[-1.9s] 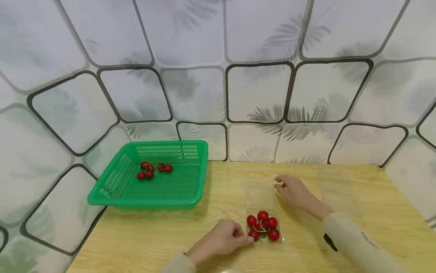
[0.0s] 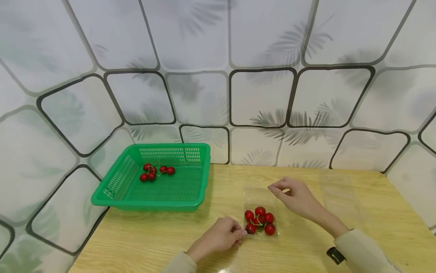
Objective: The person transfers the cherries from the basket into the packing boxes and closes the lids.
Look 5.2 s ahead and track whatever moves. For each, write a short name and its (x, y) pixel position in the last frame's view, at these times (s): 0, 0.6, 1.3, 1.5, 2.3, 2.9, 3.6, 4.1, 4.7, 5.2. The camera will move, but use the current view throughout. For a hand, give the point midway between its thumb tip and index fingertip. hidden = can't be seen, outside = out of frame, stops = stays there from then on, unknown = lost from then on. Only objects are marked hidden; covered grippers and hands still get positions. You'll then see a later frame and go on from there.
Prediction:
right hand: (269, 189) (266, 218) (266, 229) (267, 229) (278, 240) stops

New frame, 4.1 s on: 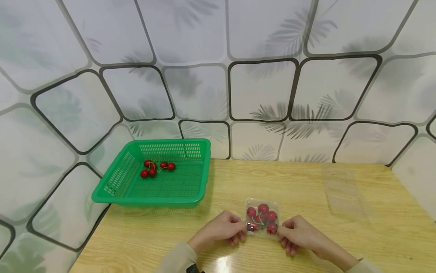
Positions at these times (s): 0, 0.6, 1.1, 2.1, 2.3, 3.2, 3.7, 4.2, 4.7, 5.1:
clear clamshell box filled with cherries: (262, 217) (262, 218) (262, 218) (262, 218) (262, 218) (265, 211) (270, 194) (276, 178) (281, 172) (282, 170)
left hand: (245, 233) (245, 234) (245, 234) (242, 221) (238, 216) (195, 203) stops
right hand: (278, 238) (277, 238) (278, 237) (273, 223) (269, 228) (271, 220) (275, 201) (281, 184) (285, 178) (286, 176)

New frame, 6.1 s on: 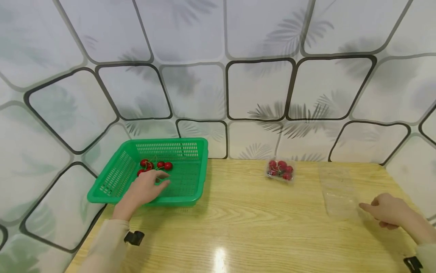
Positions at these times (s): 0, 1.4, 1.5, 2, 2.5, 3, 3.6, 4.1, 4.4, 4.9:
clear plastic clamshell box: (340, 192) (307, 229) (301, 226) (282, 213) (279, 214) (275, 214) (274, 213) (273, 213) stops
pair of red cherries: (164, 165) (167, 172) (167, 175) (164, 178) (162, 178) (159, 179) (165, 181) (178, 174) (184, 170) (206, 185)
left hand: (171, 180) (163, 172) (161, 173) (157, 174) (152, 175) (152, 183) (158, 179) (166, 175) (171, 175) (189, 191)

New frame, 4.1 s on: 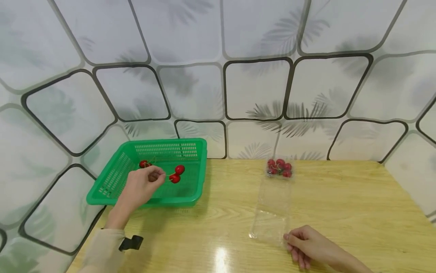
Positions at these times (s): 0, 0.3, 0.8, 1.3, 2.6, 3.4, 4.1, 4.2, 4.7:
pair of red cherries: (177, 174) (183, 171) (204, 186) (225, 205) (265, 233) (273, 234) (274, 228) stops
left hand: (165, 175) (170, 175) (188, 192) (208, 209) (254, 234) (259, 234) (261, 234) (260, 232) (240, 217)

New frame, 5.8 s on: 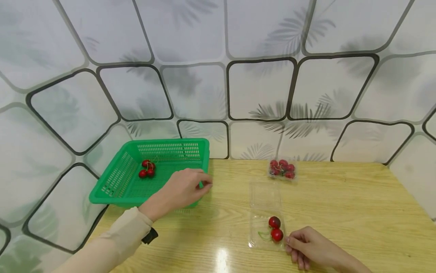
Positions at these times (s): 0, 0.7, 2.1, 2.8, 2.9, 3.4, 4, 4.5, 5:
pair of red cherries: (146, 174) (146, 174) (146, 174) (147, 176) (148, 176) (151, 177) (152, 180) stops
left hand: (211, 186) (193, 158) (157, 157) (149, 171) (149, 171) (150, 172) (147, 175) (147, 177) (144, 177)

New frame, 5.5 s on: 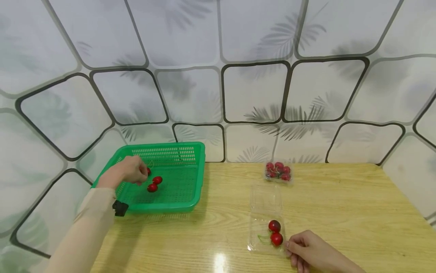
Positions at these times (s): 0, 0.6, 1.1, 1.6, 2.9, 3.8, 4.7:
pair of red cherries: (155, 184) (156, 174) (160, 175) (167, 174) (188, 178) (207, 186) (239, 213)
left hand: (144, 180) (149, 173) (152, 176) (157, 177) (176, 182) (195, 190) (226, 213)

